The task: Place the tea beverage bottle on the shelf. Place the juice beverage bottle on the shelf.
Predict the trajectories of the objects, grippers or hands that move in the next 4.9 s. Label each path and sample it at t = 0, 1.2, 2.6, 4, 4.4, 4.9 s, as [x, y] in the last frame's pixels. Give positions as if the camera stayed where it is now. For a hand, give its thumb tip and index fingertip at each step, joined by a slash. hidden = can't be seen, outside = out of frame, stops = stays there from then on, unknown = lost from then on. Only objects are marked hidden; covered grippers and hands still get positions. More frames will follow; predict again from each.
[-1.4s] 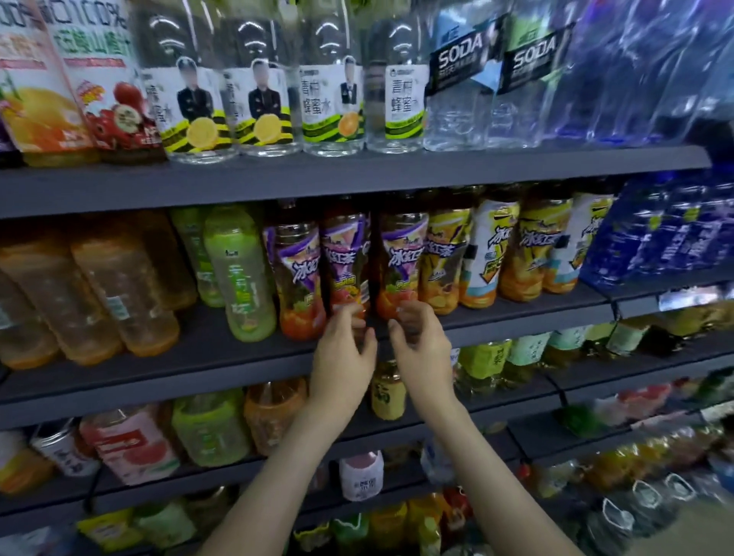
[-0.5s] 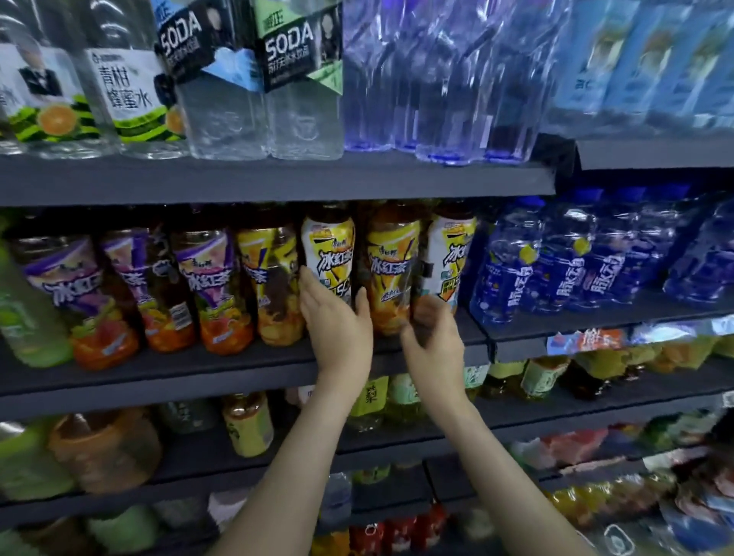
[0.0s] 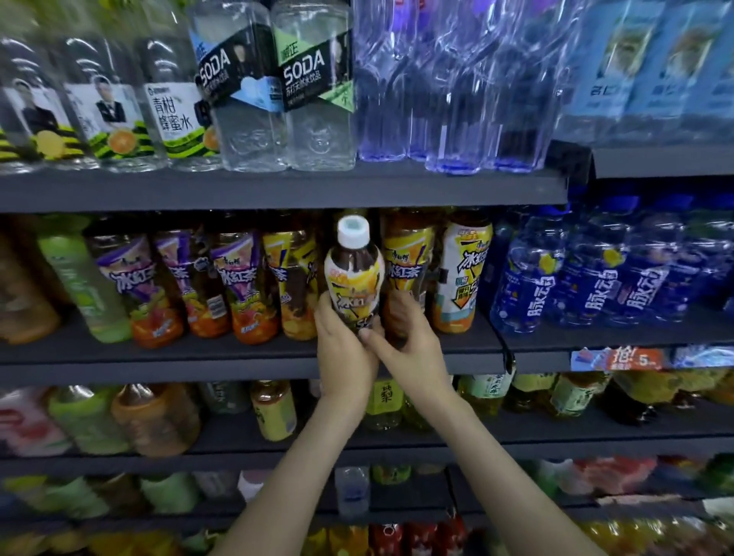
iced tea bottle with white and yellow label: [354, 279] [429, 280] [398, 268] hidden hidden hidden
iced tea bottle with yellow label: [407, 269] [348, 269] [339, 271] hidden hidden hidden
left hand: [373, 316]/[329, 282] [370, 295]/[326, 281] [467, 427]/[473, 417] outside outside outside
right hand: [361, 329]/[387, 287] [405, 293]/[430, 277] [477, 417]/[480, 404] outside outside outside

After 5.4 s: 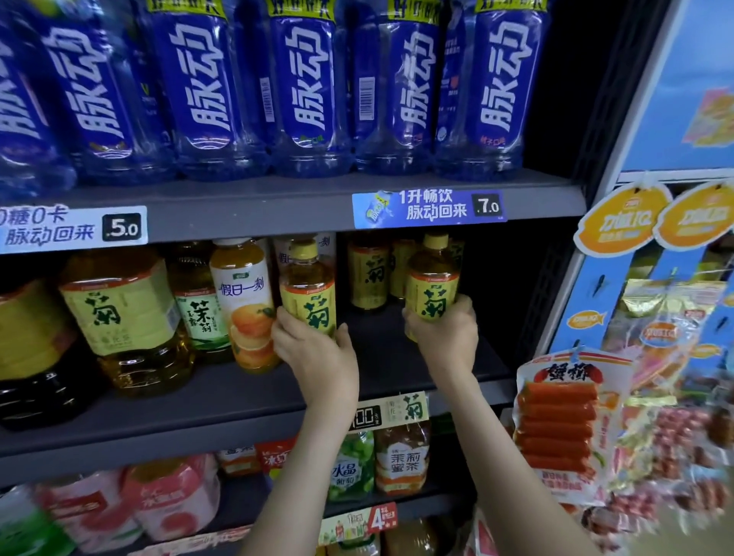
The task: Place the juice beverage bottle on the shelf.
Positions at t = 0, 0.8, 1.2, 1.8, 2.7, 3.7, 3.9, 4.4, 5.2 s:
small yellow-label chrysanthemum tea bottle: [307, 298] [415, 290] [411, 301] stops
small yellow-label chrysanthemum tea bottle: [432, 289] [462, 287] [456, 295] stops
orange juice bottle with white label: [247, 303] [247, 303] [247, 303] [263, 308] [255, 300] [246, 299] [246, 299] [246, 299] [261, 285]
large yellow-label chrysanthemum tea bottle: [126, 318] [126, 318] [126, 318] [126, 318] [122, 316] [136, 321] [136, 325] [91, 327] [91, 334]
left hand: [342, 324]/[276, 307] [435, 314]/[392, 285] [250, 361]/[229, 332] [214, 365]/[198, 337] [171, 348]/[104, 320] [153, 360]/[74, 339] [123, 363]/[71, 337] [180, 332]/[124, 295] [225, 313]/[159, 292]
right hand: [407, 308]/[453, 302] [449, 319]/[485, 288] [262, 340]/[301, 308] [238, 326]/[286, 304] [231, 322]/[283, 290] [118, 367]/[177, 305] [118, 364]/[172, 304] [213, 349]/[223, 319] [243, 319]/[287, 297]

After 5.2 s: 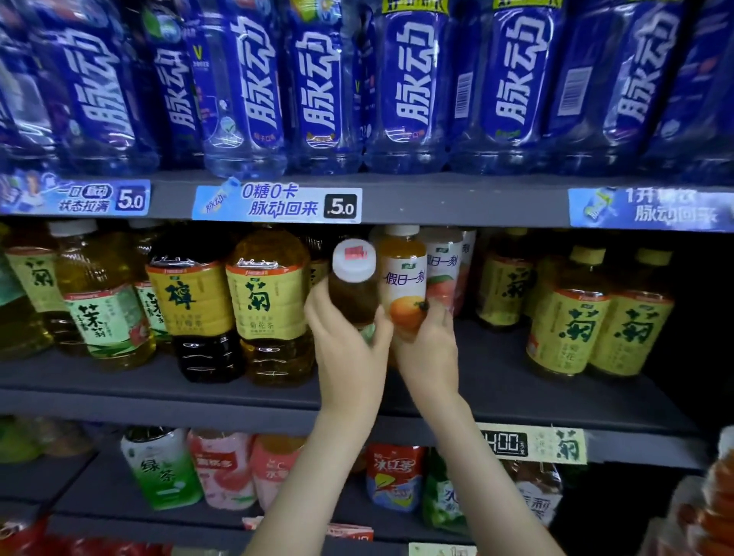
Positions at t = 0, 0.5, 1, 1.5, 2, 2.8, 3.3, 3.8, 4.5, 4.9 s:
orange juice bottle with white label: [403, 284] [392, 299] [392, 316] stops
large yellow-label chrysanthemum tea bottle: [271, 305] [271, 305] [271, 305] [271, 305] [271, 305] [271, 305] [271, 305] [271, 305] [259, 303] [201, 312]
small green-label jasmine tea bottle: [356, 298] [335, 308] [449, 400] [443, 413] [399, 377] [352, 335] [358, 334] stops
large dark plum drink bottle with yellow label: [195, 305] [195, 305] [195, 305] [195, 305] [195, 305] [178, 297] [189, 301] [179, 301] [200, 306] [202, 311]
small green-label jasmine tea bottle: [103, 304] [103, 304] [103, 304] [103, 304] [103, 304] [103, 304] [103, 304] [104, 314] [122, 322] [122, 322]
left hand: [379, 307]/[326, 277] [364, 318]/[304, 277] [445, 355]/[437, 328] [454, 394]/[454, 359] [282, 345]/[276, 317] [196, 324]/[173, 288] [230, 304]/[162, 269] [93, 304]/[51, 289] [201, 292]/[153, 261] [198, 365]/[190, 282]
right hand: [385, 315]/[425, 300] [375, 333]/[416, 288] [434, 389]/[435, 375] [416, 424]/[456, 386] [340, 403]/[398, 379] [311, 334]/[366, 312] [228, 344]/[273, 318] [155, 349]/[203, 321] [226, 262]/[295, 238] [166, 296]/[229, 281]

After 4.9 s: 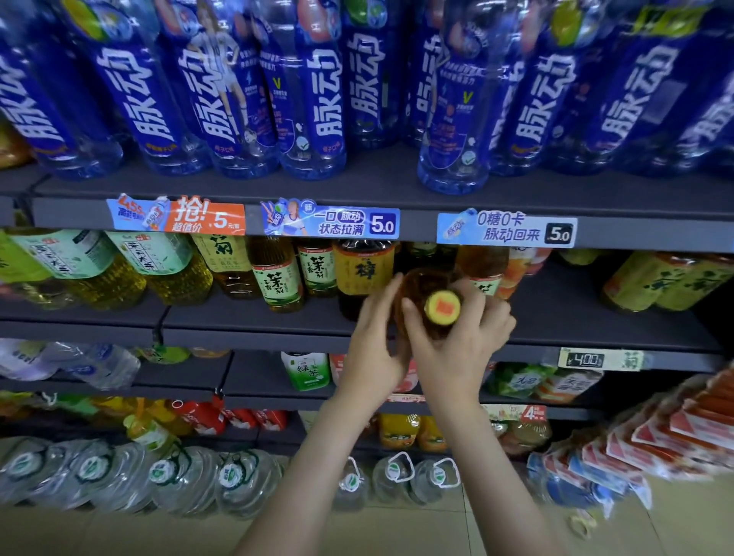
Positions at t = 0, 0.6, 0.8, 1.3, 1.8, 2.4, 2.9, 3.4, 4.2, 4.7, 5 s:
large yellow-label chrysanthemum tea bottle: [430, 305] [436, 499] [416, 525] outside outside outside outside outside outside outside hidden
large dark plum drink bottle with yellow label: [365, 275] [365, 275] [365, 275] [365, 275] [365, 275] [365, 275] [359, 280] [378, 440] outside outside outside
left hand: [410, 332]/[398, 273] [396, 453]/[419, 432] [399, 504]/[407, 495] [374, 552]/[379, 551] [356, 476]/[360, 475] [294, 350]/[301, 341] [323, 330]/[310, 293] [403, 500]/[380, 390] [328, 553]/[329, 545] [344, 480]/[352, 481] [263, 391]/[271, 390]
right hand: [410, 297]/[452, 283] [446, 428]/[463, 430] [411, 525]/[422, 524] outside [394, 446]/[400, 443] [336, 284]/[386, 273] [339, 265]/[387, 241] [381, 403]/[397, 397] outside [351, 482]/[360, 472] [275, 397]/[288, 381]

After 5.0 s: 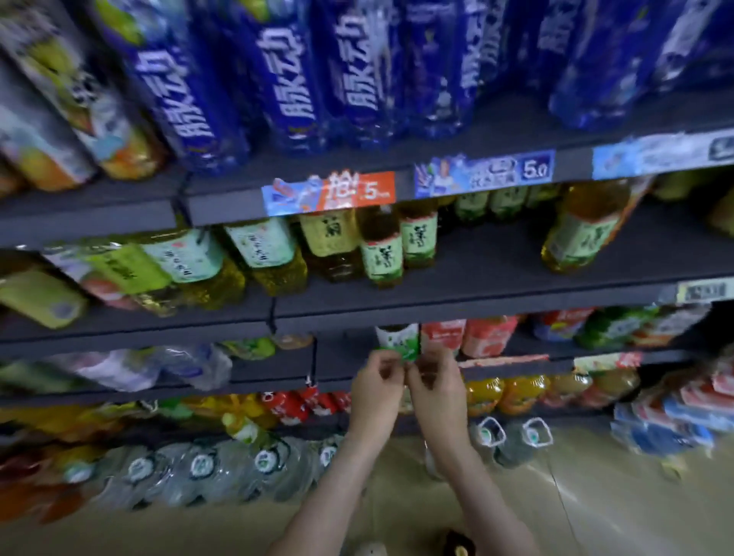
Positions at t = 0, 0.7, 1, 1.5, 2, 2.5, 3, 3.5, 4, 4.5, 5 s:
small green-label jasmine tea bottle: [583, 227] [583, 227] [583, 227] [583, 227] [583, 227] [581, 222] [556, 222] [551, 213] [563, 212] stops
small green-label jasmine tea bottle: [381, 248] [382, 235] [432, 246] [481, 204] [482, 214] stops
small green-label jasmine tea bottle: [419, 233] [419, 233] [419, 233] [415, 218] [433, 244] [527, 230] [525, 224] [520, 216] stops
large yellow-label chrysanthemum tea bottle: [331, 241] [331, 241] [331, 241] [331, 241] [331, 241] [331, 241] [331, 241] [331, 241] [331, 241] [331, 241] [334, 223]
left hand: [398, 360]/[406, 357] [364, 267]/[360, 247] [394, 273]/[393, 259] [438, 234]/[393, 212] [462, 263]/[425, 238] [550, 248]/[505, 217] [536, 238]/[496, 218] [520, 239]/[499, 228] [504, 244]/[494, 233] [350, 271]/[319, 261] [317, 275]/[299, 252]
right hand: [409, 365]/[417, 349] [371, 258]/[400, 238] [400, 270]/[438, 254] [455, 220]/[502, 205] [486, 267]/[508, 252] [554, 244]/[591, 239] [554, 246]/[585, 226] [562, 245]/[582, 223] [546, 256]/[557, 236] [368, 274]/[386, 248] [299, 235]/[353, 212]

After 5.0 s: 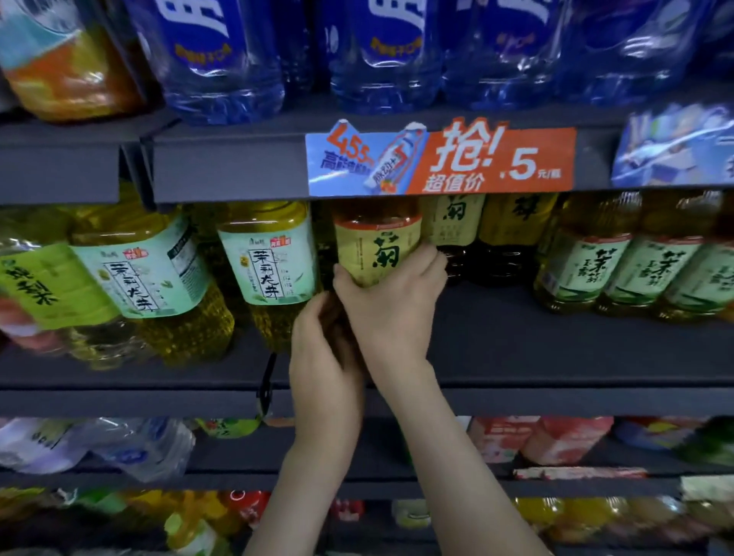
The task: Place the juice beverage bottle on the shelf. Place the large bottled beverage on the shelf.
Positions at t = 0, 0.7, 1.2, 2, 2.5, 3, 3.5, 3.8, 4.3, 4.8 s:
large yellow-label chrysanthemum tea bottle: [380, 254] [468, 257] [462, 279] stops
large tea bottle with mint-green label: [273, 269] [273, 269] [281, 280] outside outside outside outside outside hidden hidden
left hand: [351, 326]/[328, 289] [333, 316]/[275, 289] [326, 300]/[260, 285] outside/[203, 507] outside/[56, 547] outside outside outside outside outside
right hand: [332, 263]/[413, 239] [422, 261]/[507, 237] [309, 325]/[368, 266] outside/[203, 544] outside/[87, 466] outside outside outside outside outside

